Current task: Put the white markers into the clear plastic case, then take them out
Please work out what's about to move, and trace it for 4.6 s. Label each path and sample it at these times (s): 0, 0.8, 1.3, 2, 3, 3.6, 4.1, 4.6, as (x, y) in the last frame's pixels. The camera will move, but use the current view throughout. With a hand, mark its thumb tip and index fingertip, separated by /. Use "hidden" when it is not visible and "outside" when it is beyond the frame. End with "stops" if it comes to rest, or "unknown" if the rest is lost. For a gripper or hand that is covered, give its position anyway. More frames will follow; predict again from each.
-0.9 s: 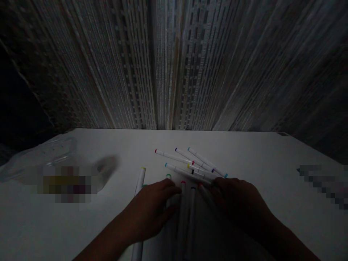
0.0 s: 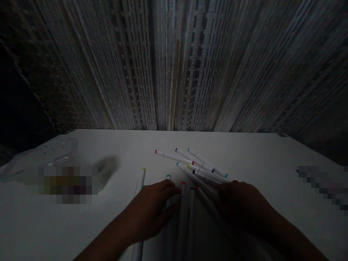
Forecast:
white marker with turquoise caps: (207, 162) (207, 162) (207, 162) (207, 162) (207, 162) (207, 162) (207, 171) (216, 174)
white marker with yellow caps: (207, 175) (207, 174) (207, 173) (208, 173) (202, 186) (207, 191) stops
white marker with black caps: (212, 181) (211, 187) (209, 209) stops
white marker with light blue caps: (198, 180) (193, 191) stops
white marker with green caps: (168, 208) (169, 209) (169, 209) (168, 209) (163, 206) (160, 202) (160, 203) (162, 206)
left hand: (174, 205)/(186, 194) (174, 206)/(185, 193) (174, 205)/(185, 193) (174, 205)/(185, 193) (167, 200)/(181, 187) (163, 192)/(173, 180) (168, 197)/(176, 182) (169, 196)/(175, 184)
right hand: (218, 195)/(223, 203) (219, 187)/(222, 193) (217, 183)/(216, 183) (221, 183)/(221, 181) (207, 191)/(212, 196) (218, 183)/(215, 179) (217, 183)/(219, 191) (219, 186)/(213, 185)

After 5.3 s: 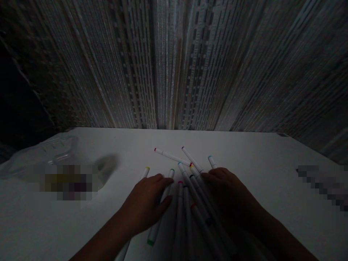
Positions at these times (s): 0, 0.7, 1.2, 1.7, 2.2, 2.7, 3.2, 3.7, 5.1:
white marker with turquoise caps: (217, 173) (243, 177) (246, 175) (269, 182) (247, 183) (228, 177) (240, 179) (238, 177) (238, 177)
white marker with purple caps: (195, 164) (213, 169) (215, 174) (215, 174) (215, 174) (215, 174) (219, 171) (224, 168) (226, 166)
white marker with yellow caps: (207, 192) (207, 192) (207, 192) (207, 192) (207, 192) (207, 192) (207, 192) (207, 192) (224, 182)
right hand: (210, 184)/(204, 183) (211, 185)/(207, 185) (235, 169)/(237, 166) (255, 177)/(253, 169) (234, 167)/(235, 168) (219, 175)/(222, 174) (224, 168)/(227, 168) (224, 169)/(228, 171) (221, 172)/(225, 167)

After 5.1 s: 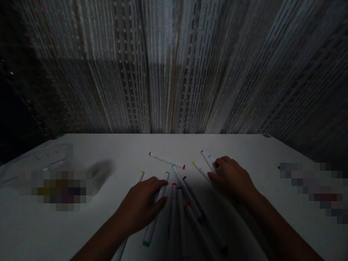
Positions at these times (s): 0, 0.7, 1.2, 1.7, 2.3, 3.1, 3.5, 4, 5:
white marker with yellow caps: (210, 180) (214, 179) (208, 162) stops
white marker with black caps: (202, 210) (202, 210) (202, 210) (200, 209) (205, 198) (208, 177) (209, 173) (202, 166) (202, 166)
white marker with light blue caps: (186, 191) (186, 191) (186, 191) (186, 191) (186, 191) (186, 191) (186, 191) (188, 188) (206, 177)
right hand: (211, 172)/(215, 167) (210, 169)/(212, 167) (188, 178)/(186, 178) (189, 180)/(190, 185) (200, 187)/(201, 185) (208, 177)/(205, 168) (210, 172)/(210, 166) (194, 194)/(188, 197) (203, 175)/(205, 176)

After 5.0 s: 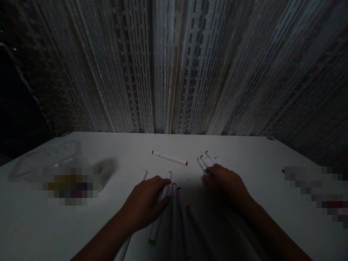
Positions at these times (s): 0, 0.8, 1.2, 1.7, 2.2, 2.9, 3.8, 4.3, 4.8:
white marker with orange caps: (202, 233) (202, 233) (202, 233) (202, 233) (202, 233) (202, 233) (200, 221) (199, 194) (207, 180)
left hand: (167, 197)/(172, 183) (167, 197)/(172, 183) (167, 197)/(172, 183) (159, 180)/(154, 191) (155, 185)/(148, 194) (156, 181)/(141, 194) (164, 193)/(169, 184) stops
right hand: (207, 176)/(208, 176) (211, 180)/(208, 175) (207, 182)/(205, 172) (207, 176)/(208, 181) (206, 175)/(210, 183) (206, 176)/(207, 181) (195, 205)/(204, 211) (199, 191)/(199, 192) (205, 184)/(204, 179)

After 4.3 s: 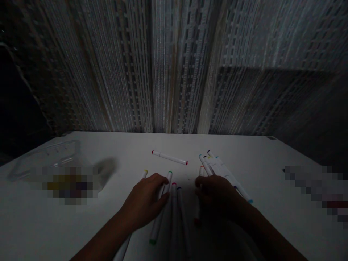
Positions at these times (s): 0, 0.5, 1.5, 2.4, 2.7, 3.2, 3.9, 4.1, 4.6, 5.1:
white marker with turquoise caps: (233, 178) (233, 178) (223, 162) (223, 161) (225, 162) (225, 162) (241, 181) stops
white marker with purple caps: (221, 169) (221, 169) hidden (217, 160) (220, 161) (219, 161) (231, 176) stops
white marker with yellow caps: (219, 172) (219, 172) (215, 160) (215, 161) (216, 160) (215, 161) (226, 177) stops
white marker with black caps: (213, 172) (213, 172) (213, 168) (213, 165) (212, 163) (212, 162) (211, 162) (214, 165) stops
white marker with light blue caps: (209, 173) (209, 173) (210, 173) (211, 171) (211, 169) (211, 169) (209, 165) stops
white marker with orange caps: (200, 194) (207, 180) (207, 178) (209, 177) (210, 177) (210, 177) (210, 177) (205, 165) stops
white marker with navy caps: (184, 220) (184, 220) (184, 220) (184, 220) (184, 220) (184, 220) (184, 220) (184, 220) (184, 220) (204, 196)
right hand: (199, 191)/(199, 192) (206, 184)/(204, 178) (208, 175)/(215, 173) (211, 175)/(215, 171) (212, 175)/(214, 169) (212, 176)/(213, 167) (211, 176)/(210, 168) (209, 178)/(204, 168) (189, 196)/(185, 191) (201, 191)/(191, 184)

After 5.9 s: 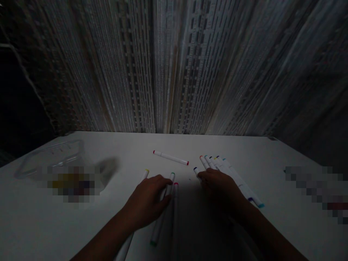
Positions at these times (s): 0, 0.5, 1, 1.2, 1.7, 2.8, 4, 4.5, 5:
white marker with navy caps: (210, 194) (208, 190) (209, 188) (209, 188) (213, 186) stops
right hand: (207, 182)/(200, 180) (206, 184)/(200, 178) (207, 183)/(204, 179) (208, 182)/(204, 181) (209, 180)/(208, 178) (208, 179)/(210, 180) (207, 177)/(209, 181) stops

